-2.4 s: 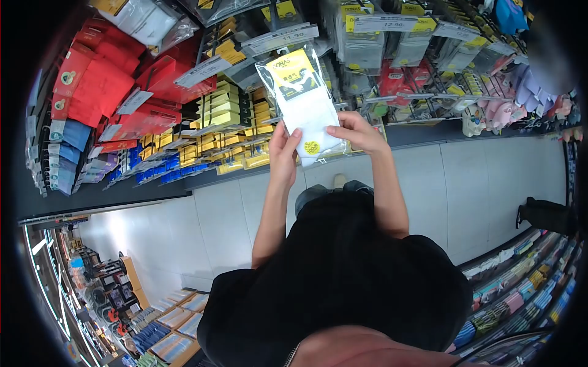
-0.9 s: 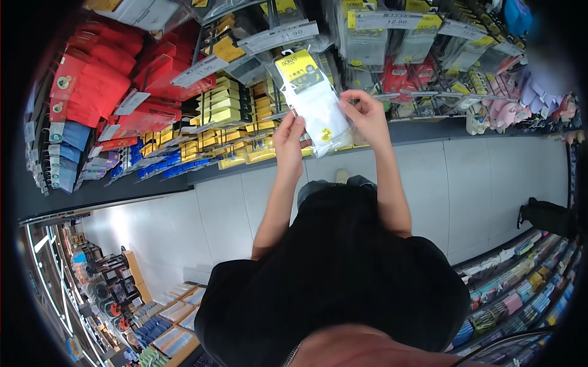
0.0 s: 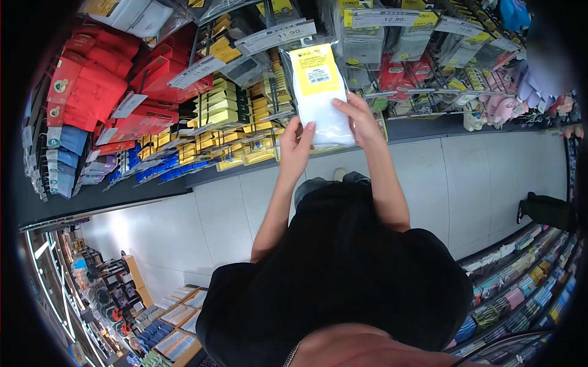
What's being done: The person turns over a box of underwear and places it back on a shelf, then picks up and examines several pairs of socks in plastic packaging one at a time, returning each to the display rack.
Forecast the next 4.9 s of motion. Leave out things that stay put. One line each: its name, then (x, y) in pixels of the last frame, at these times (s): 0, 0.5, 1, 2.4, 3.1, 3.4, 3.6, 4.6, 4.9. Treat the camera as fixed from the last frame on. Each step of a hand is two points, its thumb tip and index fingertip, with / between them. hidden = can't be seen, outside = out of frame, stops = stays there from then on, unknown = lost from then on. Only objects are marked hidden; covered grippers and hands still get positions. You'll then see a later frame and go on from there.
white socks in plastic pack: (321, 92) (312, 85) (315, 86) (286, 41) stops
light gray socks in plastic pack: (362, 39) (362, 39) (362, 39) (362, 39) (355, 49) (358, 62) (365, 70) (311, 184) (319, 185)
left hand: (314, 125)/(314, 120) (315, 123)/(310, 114) (309, 115)/(296, 98) (277, 57)/(272, 60) (281, 86)/(278, 82) (325, 100)/(325, 88) (333, 111)/(331, 97) (311, 217)/(309, 203) (318, 217)/(315, 202)
right hand: (334, 101)/(327, 94) (324, 108)/(329, 86) (325, 92)/(318, 86) (372, 57)/(380, 49) (364, 69)/(363, 65) (367, 86)/(363, 81) (373, 94)/(369, 87) (332, 204)/(327, 195) (341, 199)/(335, 190)

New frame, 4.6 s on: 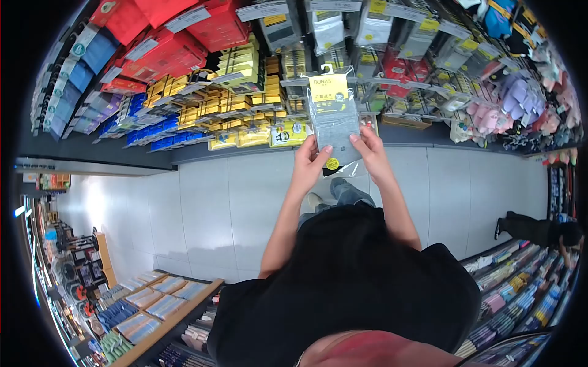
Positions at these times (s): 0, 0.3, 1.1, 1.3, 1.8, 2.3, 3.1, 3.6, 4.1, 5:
light gray socks in plastic pack: (334, 119) (343, 119) (416, 88) (411, 84) (422, 71) (432, 69) (426, 79) (424, 73) (404, 70) (387, 41)
left hand: (330, 148)/(329, 137) (339, 146)/(337, 133) (413, 113)/(407, 103) (411, 112)/(405, 100) (417, 96)/(413, 87) (427, 100)/(422, 83) (411, 99)/(409, 95) (414, 106)/(411, 96) (391, 86)/(383, 67) (383, 61)/(370, 37)
right hand: (352, 136)/(346, 130) (361, 131)/(355, 125) (430, 102)/(422, 97) (425, 101)/(417, 95) (435, 94)/(431, 83) (426, 95)/(426, 80) (435, 97)/(429, 88) (415, 91)/(420, 77) (409, 76)/(409, 64) (393, 41)/(393, 36)

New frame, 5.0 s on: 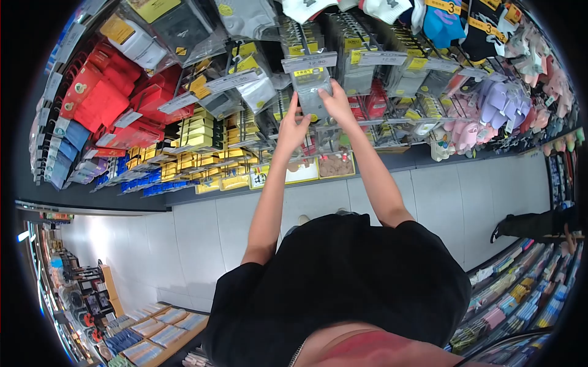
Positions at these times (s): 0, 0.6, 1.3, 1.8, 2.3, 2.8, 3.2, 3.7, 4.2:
light gray socks in plastic pack: (312, 92) (311, 75) stops
gray socks in plastic pack: (359, 75) (359, 75) (356, 80) (370, 105) (347, 147) (309, 145) (296, 150) (295, 156) (307, 143)
left hand: (310, 116)/(295, 92) (310, 149)/(303, 132) (336, 119)/(329, 103) (357, 138)/(350, 128) (349, 167)/(344, 157) (311, 164)/(308, 155) (315, 190)/(289, 157) (310, 207)/(288, 165) (322, 192)/(302, 157)
right hand: (321, 89)/(323, 81) (324, 85)/(334, 76) (362, 86)/(365, 81) (382, 110)/(375, 109) (362, 142)/(356, 139) (341, 174)/(334, 158) (323, 189)/(319, 180) (314, 194)/(315, 189) (327, 186)/(325, 186)

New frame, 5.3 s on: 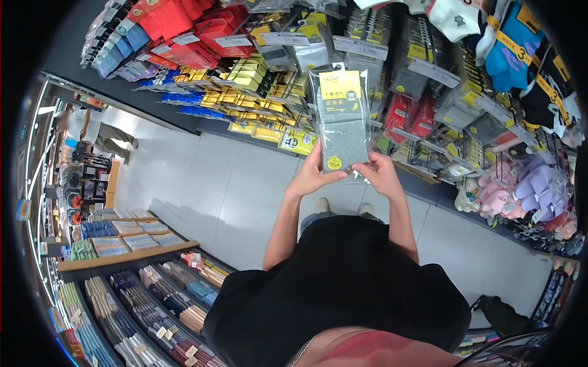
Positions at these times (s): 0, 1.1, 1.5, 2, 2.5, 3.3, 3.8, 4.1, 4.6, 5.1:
gray socks in plastic pack: (343, 119) (349, 116) (354, 126) (356, 127) (350, 127) (367, 137) (355, 142) (348, 139) (350, 138) (369, 148)
left hand: (347, 176)/(337, 134) (344, 173)/(331, 128) (347, 175)/(336, 137) (351, 167)/(349, 139) (351, 167)/(347, 142) (361, 175)/(362, 151) (345, 161)/(343, 150) (338, 158)/(336, 150) (340, 158)/(337, 149) (360, 165)/(361, 153)
right hand: (354, 167)/(363, 169) (358, 164)/(357, 158) (357, 170)/(356, 167) (362, 173)/(362, 166) (370, 170)/(371, 160) (368, 161)/(370, 149) (367, 165)/(363, 154) (368, 162)/(367, 149) (370, 161)/(373, 148) (380, 158)/(376, 150)

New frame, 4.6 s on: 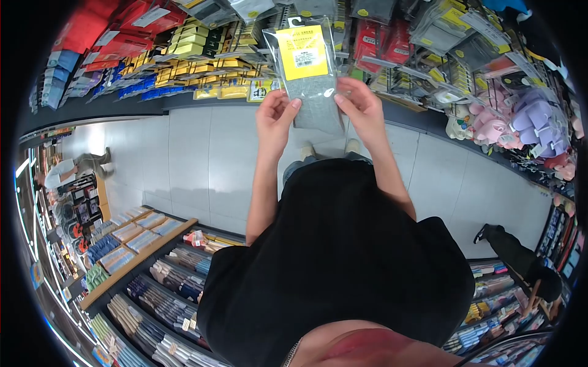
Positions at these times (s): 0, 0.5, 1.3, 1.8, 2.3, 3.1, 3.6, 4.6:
gray socks in plastic pack: (308, 76) (334, 83) (385, 29) (385, 22) (387, 19) (379, 4) stops
gray striped-cuff socks in plastic pack: (443, 32) (443, 32) (443, 32) (443, 32) (443, 32) (443, 32) (433, 40) (450, 104)
left hand: (298, 102)/(293, 93) (325, 106)/(322, 92) (368, 60)/(358, 31) (372, 57)/(359, 27) (377, 56)/(366, 26) (376, 57)/(368, 34) (423, 51)/(409, 25) (434, 128)/(432, 116)
right hand: (336, 98)/(337, 82) (349, 92)/(343, 84) (406, 27)/(404, 15) (404, 25)/(404, 13) (404, 21)/(405, 9) (436, 54)/(445, 49) (447, 51)/(448, 47) (464, 127)/(459, 123)

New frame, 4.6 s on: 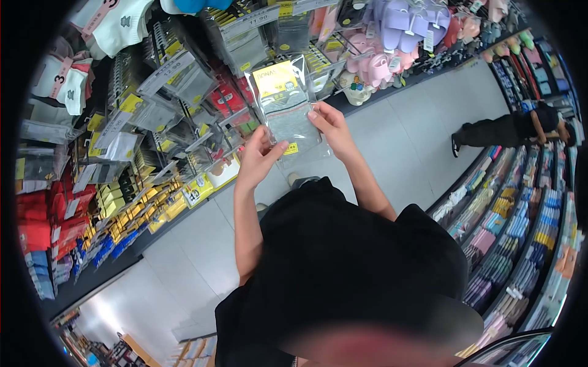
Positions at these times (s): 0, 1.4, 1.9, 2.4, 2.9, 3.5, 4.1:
gray striped-cuff socks in plastic pack: (286, 107) (164, 235) (176, 240) (176, 237) (150, 224) (207, 179) (279, 56)
left hand: (286, 141)/(279, 133) (179, 237)/(179, 230) (181, 240)/(172, 228) (178, 236)/(176, 232) (177, 233)/(170, 230) (194, 182)/(191, 174) (257, 63)/(253, 61)
right hand: (311, 113)/(305, 114) (190, 226)/(190, 203) (197, 227)/(188, 209) (196, 226)/(190, 211) (178, 234)/(174, 206) (225, 166)/(221, 154) (289, 45)/(280, 41)

